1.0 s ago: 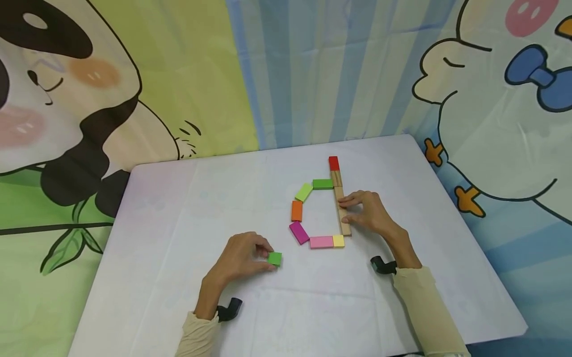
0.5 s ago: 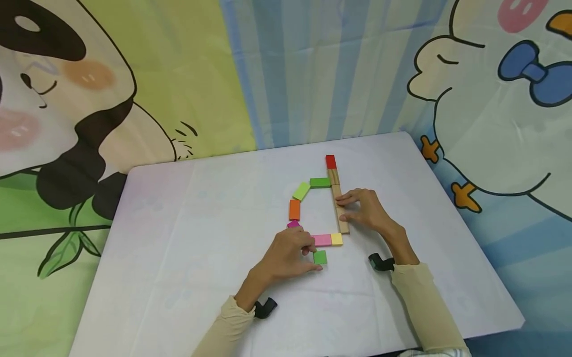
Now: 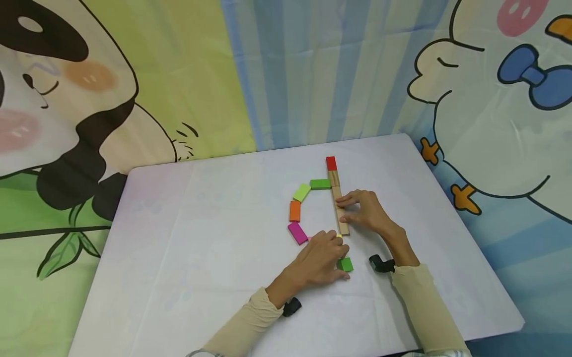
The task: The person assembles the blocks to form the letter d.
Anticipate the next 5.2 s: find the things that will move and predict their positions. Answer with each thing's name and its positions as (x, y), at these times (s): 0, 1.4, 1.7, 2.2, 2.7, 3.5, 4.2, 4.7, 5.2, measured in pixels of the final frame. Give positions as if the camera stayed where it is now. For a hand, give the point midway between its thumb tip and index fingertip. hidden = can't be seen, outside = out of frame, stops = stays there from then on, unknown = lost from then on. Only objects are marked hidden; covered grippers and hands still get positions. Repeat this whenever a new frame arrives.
small green square block: (346, 265) (353, 248) (351, 246) (349, 242) stops
left hand: (344, 271) (342, 257) (342, 255) (340, 251) (339, 248) (342, 246) (337, 246) (332, 242) (333, 241)

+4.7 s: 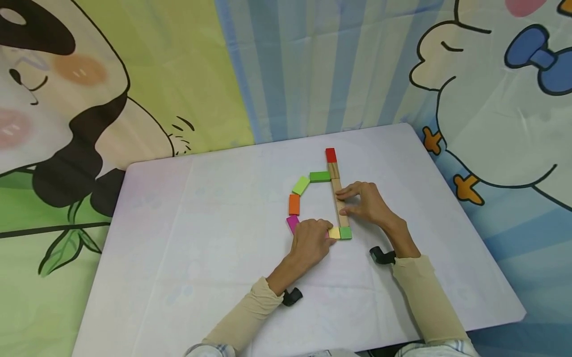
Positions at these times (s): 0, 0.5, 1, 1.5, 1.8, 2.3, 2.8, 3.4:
left hand: (332, 235) (333, 234) (318, 225) (287, 227) (289, 229) (290, 229) (290, 228) (309, 236)

